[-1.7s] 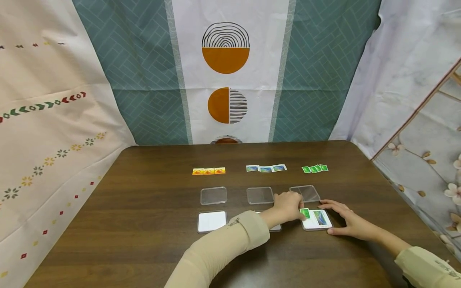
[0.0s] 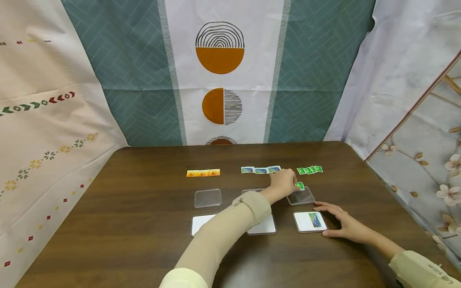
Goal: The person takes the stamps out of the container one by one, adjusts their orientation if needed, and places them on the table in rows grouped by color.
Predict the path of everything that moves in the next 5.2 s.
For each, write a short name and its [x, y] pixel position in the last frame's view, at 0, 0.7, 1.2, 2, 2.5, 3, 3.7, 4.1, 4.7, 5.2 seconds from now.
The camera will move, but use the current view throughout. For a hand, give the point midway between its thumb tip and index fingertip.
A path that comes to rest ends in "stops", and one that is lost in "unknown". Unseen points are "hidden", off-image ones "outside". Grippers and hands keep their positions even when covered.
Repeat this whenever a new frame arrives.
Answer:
small green stamp: [300, 186] [295, 172] stops
left hand: [297, 188] [292, 173] [289, 171] [286, 171] [289, 169] [288, 175] [297, 190] [307, 210] [311, 219] [312, 225]

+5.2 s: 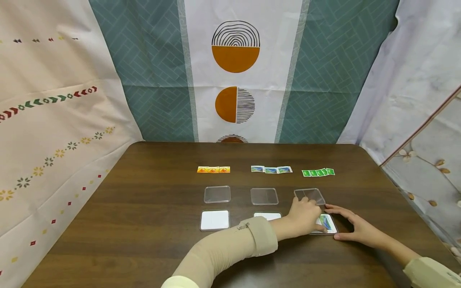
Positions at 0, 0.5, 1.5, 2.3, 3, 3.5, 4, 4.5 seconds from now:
blue landscape stamp: [326, 223] [325, 223] [323, 221] [326, 224] [323, 221] [317, 215] [306, 207] [287, 194]
left hand: [322, 227] [321, 227] [322, 223] [320, 220] [317, 215] [315, 213] [304, 205] [284, 192]

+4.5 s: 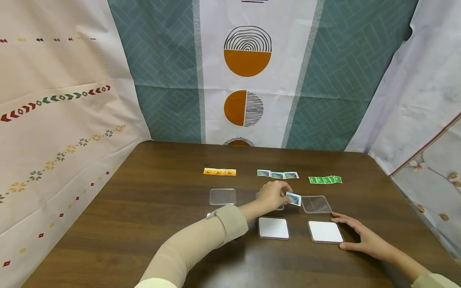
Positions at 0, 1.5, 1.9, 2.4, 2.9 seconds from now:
blue landscape stamp: [293, 199] [249, 168] [250, 170] [249, 170] hidden
left hand: [290, 197] [246, 165] stops

